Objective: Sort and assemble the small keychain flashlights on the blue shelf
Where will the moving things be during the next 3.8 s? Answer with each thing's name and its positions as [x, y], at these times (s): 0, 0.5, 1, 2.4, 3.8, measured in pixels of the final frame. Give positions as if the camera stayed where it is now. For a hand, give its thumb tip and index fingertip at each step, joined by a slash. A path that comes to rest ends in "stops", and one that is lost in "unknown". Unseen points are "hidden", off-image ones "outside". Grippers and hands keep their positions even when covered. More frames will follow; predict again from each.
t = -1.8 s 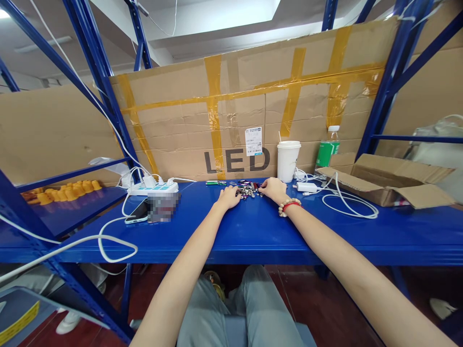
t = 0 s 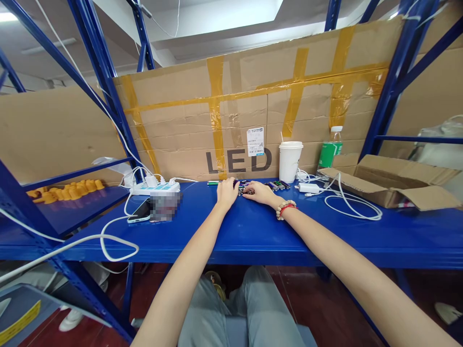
left hand: [238, 181]/[236, 183] [239, 183]/[237, 186] [239, 183]/[237, 187] [242, 188]/[241, 191] [243, 191]/[242, 194]

